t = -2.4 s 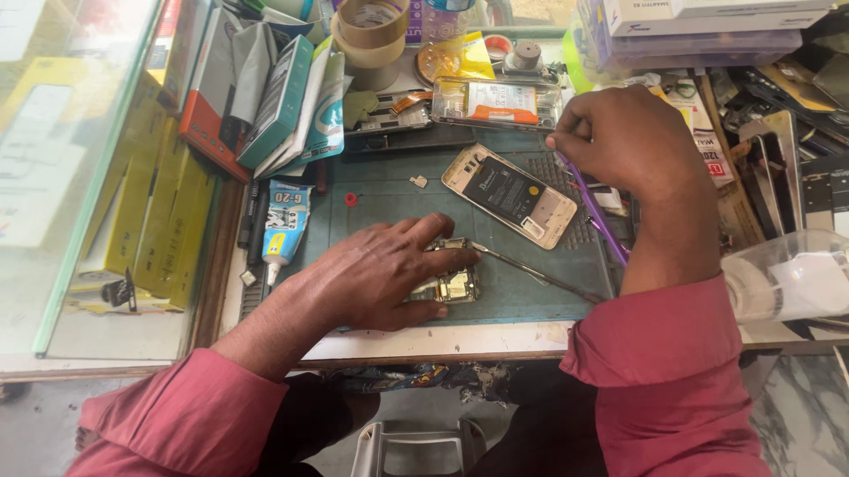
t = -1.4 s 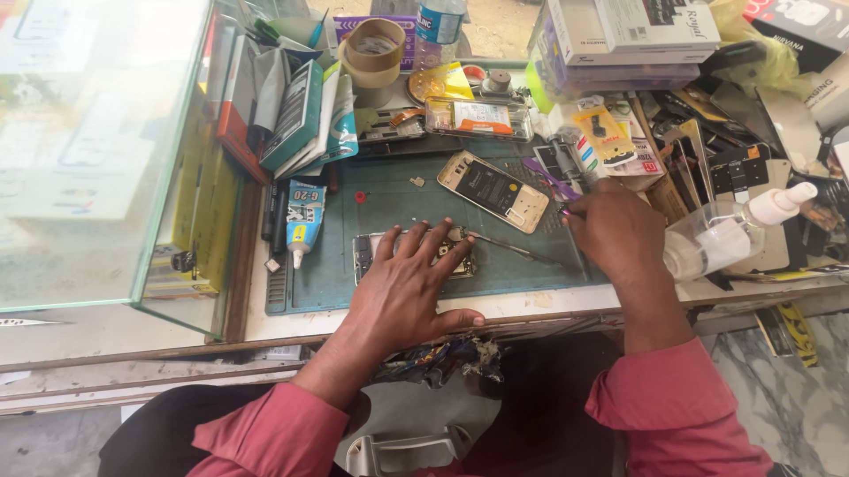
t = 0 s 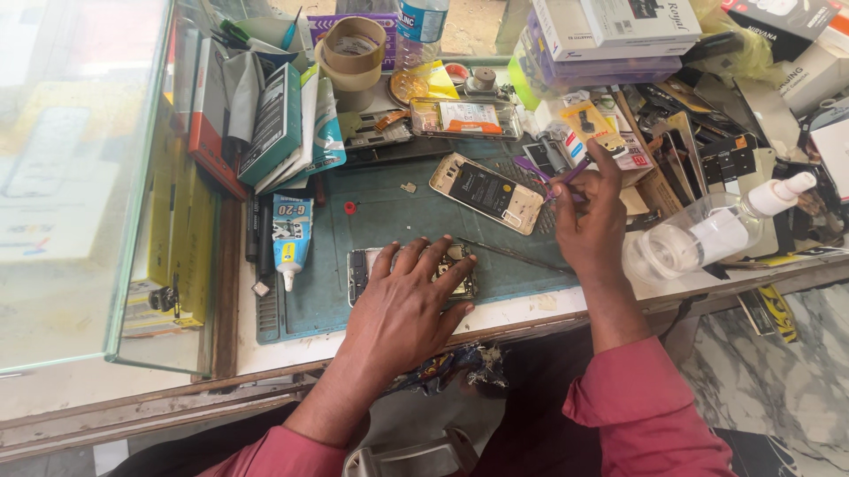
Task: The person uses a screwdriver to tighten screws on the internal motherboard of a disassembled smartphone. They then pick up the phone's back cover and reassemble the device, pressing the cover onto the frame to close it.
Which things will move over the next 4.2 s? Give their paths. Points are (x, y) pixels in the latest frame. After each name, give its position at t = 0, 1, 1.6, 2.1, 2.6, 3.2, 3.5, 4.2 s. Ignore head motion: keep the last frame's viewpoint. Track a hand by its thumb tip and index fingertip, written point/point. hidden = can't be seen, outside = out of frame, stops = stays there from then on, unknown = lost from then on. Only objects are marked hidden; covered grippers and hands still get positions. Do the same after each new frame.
silver-grey precision screwdriver: (554, 155) (554, 155) (561, 147) (585, 132) (546, 174) (599, 142) (610, 153) (571, 166)
thin metallic purple screwdriver: (572, 174) (573, 186) (571, 222) (571, 222) (571, 222) (571, 222) (571, 222) hidden
right hand: (560, 185)/(595, 141) (572, 203)/(571, 151) (556, 158)/(569, 133) (578, 157)/(591, 127) (550, 187)/(541, 174) (580, 141)/(590, 128) (586, 151)/(576, 164) (549, 180)/(586, 135)

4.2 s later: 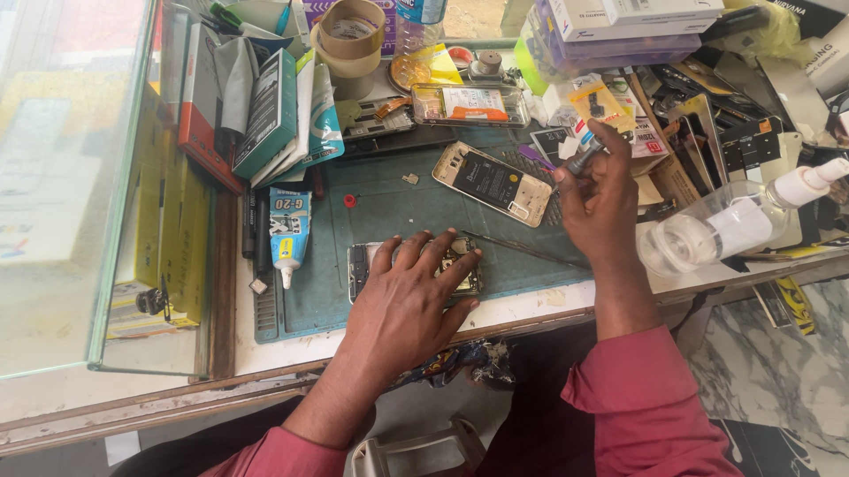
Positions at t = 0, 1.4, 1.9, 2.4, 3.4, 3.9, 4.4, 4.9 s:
silver-grey precision screwdriver: (581, 155) (585, 169) (563, 204) (543, 196) (559, 196) (536, 232) (540, 253) (539, 250)
left hand: (473, 302)/(471, 251) (473, 303)/(472, 250) (472, 303)/(470, 249) (471, 302)/(468, 251) (473, 303)/(470, 252) (475, 303)/(473, 249) (464, 282)/(473, 254) (477, 279)/(466, 256)
right hand: (557, 169)/(597, 122) (555, 180)/(611, 133) (535, 213)/(586, 165) (521, 206)/(553, 168) (534, 203)/(576, 167) (518, 237)/(563, 193) (524, 257)/(564, 213) (523, 252)/(561, 211)

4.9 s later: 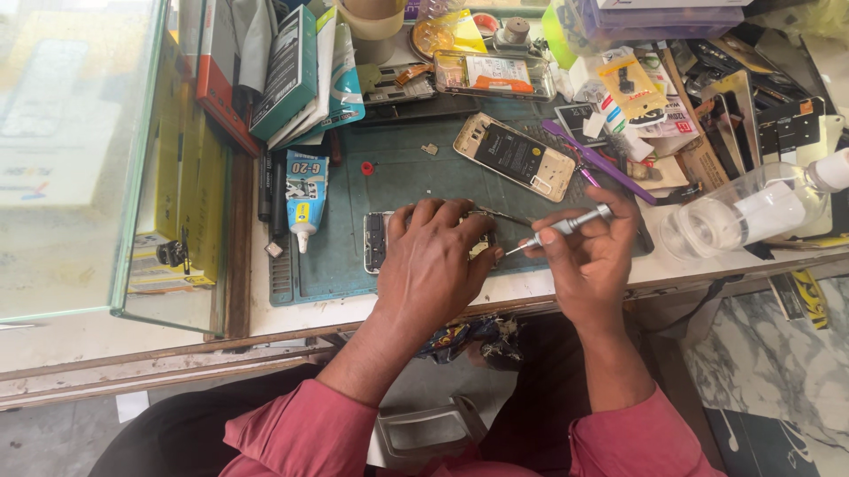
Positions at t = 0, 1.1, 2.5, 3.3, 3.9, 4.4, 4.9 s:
silver-grey precision screwdriver: (562, 228) (551, 237) (544, 220) (542, 219) (515, 211) stops
right hand: (545, 230)/(589, 188) (533, 242)/(570, 201) (525, 225)/(565, 189) (520, 226)/(561, 186) (496, 226)/(508, 171) (489, 228)/(503, 177) (487, 233)/(504, 178)

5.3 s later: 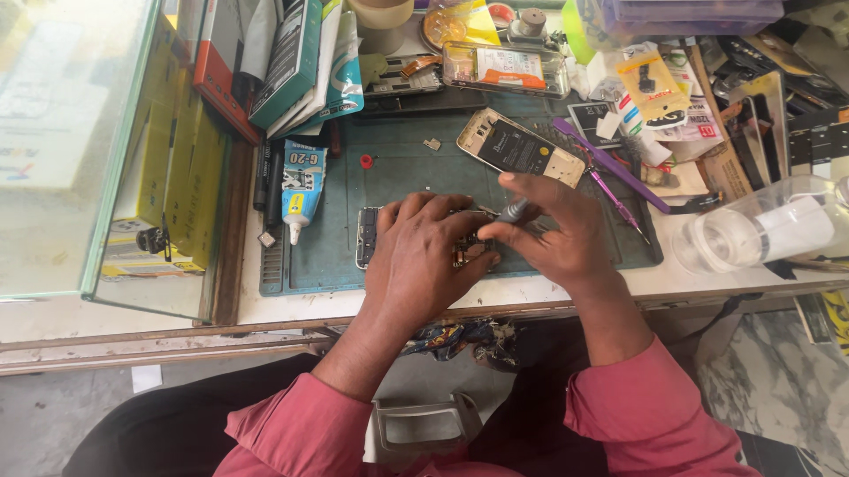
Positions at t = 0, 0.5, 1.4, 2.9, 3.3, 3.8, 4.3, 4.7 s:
silver-grey precision screwdriver: (511, 213) (512, 208) (510, 209) (514, 207) (520, 209) (537, 208) (537, 212) (603, 196)
right hand: (486, 231)/(507, 173) (505, 229)/(514, 174) (494, 230)/(511, 167) (500, 229)/(515, 168) (507, 221)/(525, 164) (516, 220)/(551, 158) (517, 222)/(568, 159) (579, 203)/(647, 155)

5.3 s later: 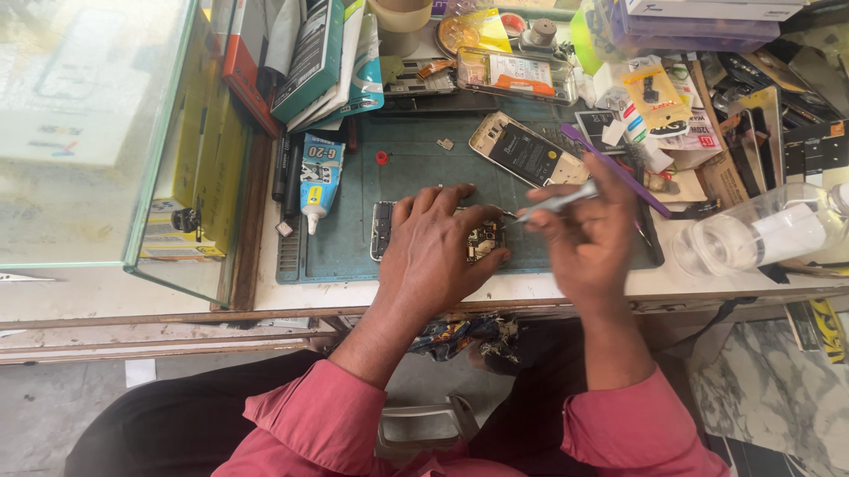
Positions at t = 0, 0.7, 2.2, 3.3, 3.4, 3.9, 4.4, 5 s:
silver-grey precision screwdriver: (553, 204) (509, 216) (493, 209) (486, 217) (493, 212) (501, 223) (639, 165) (619, 158)
left hand: (501, 257)/(493, 215) (492, 253)/(491, 209) (491, 251)/(484, 215) (485, 252)/(481, 214) (488, 250)/(483, 212) (482, 253)/(490, 212) (504, 253)/(496, 212) (502, 250)/(496, 208)
right hand: (535, 217)/(586, 160) (492, 232)/(523, 176) (483, 224)/(495, 168) (475, 229)/(485, 182) (476, 225)/(497, 177) (469, 232)/(508, 188) (612, 164)/(683, 133) (600, 160)/(646, 128)

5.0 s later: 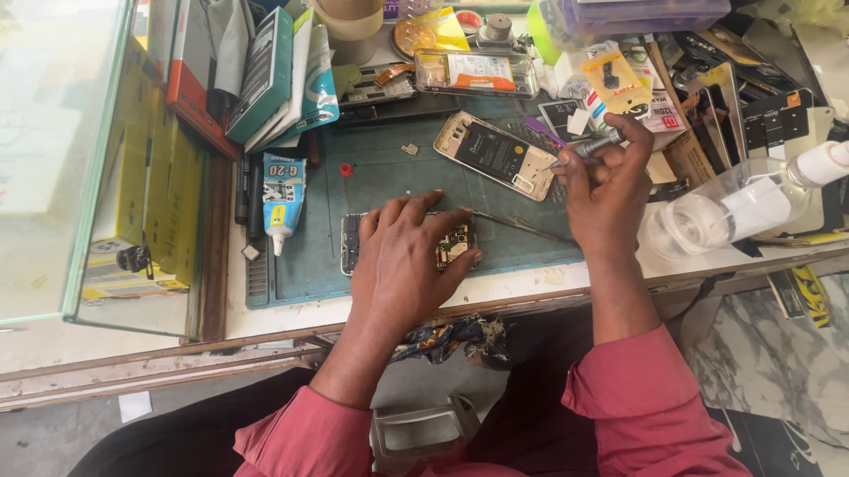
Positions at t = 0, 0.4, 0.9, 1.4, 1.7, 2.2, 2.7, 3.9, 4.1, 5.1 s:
silver-grey precision screwdriver: (586, 150) (587, 149) (591, 151) (574, 190) (532, 217) (520, 224) stops
left hand: (474, 256)/(464, 213) (474, 257)/(465, 214) (473, 258)/(464, 216) (472, 256)/(464, 215) (469, 250)/(456, 225) (457, 241)/(456, 230) (457, 242)/(453, 234) (452, 237)/(455, 233) stops
right hand: (568, 154)/(610, 118) (568, 155)/(611, 118) (571, 154)/(617, 119) (552, 196)/(610, 169) (512, 223)/(567, 199) (500, 232)/(552, 204) (501, 231)/(551, 200) (505, 227)/(541, 193) stops

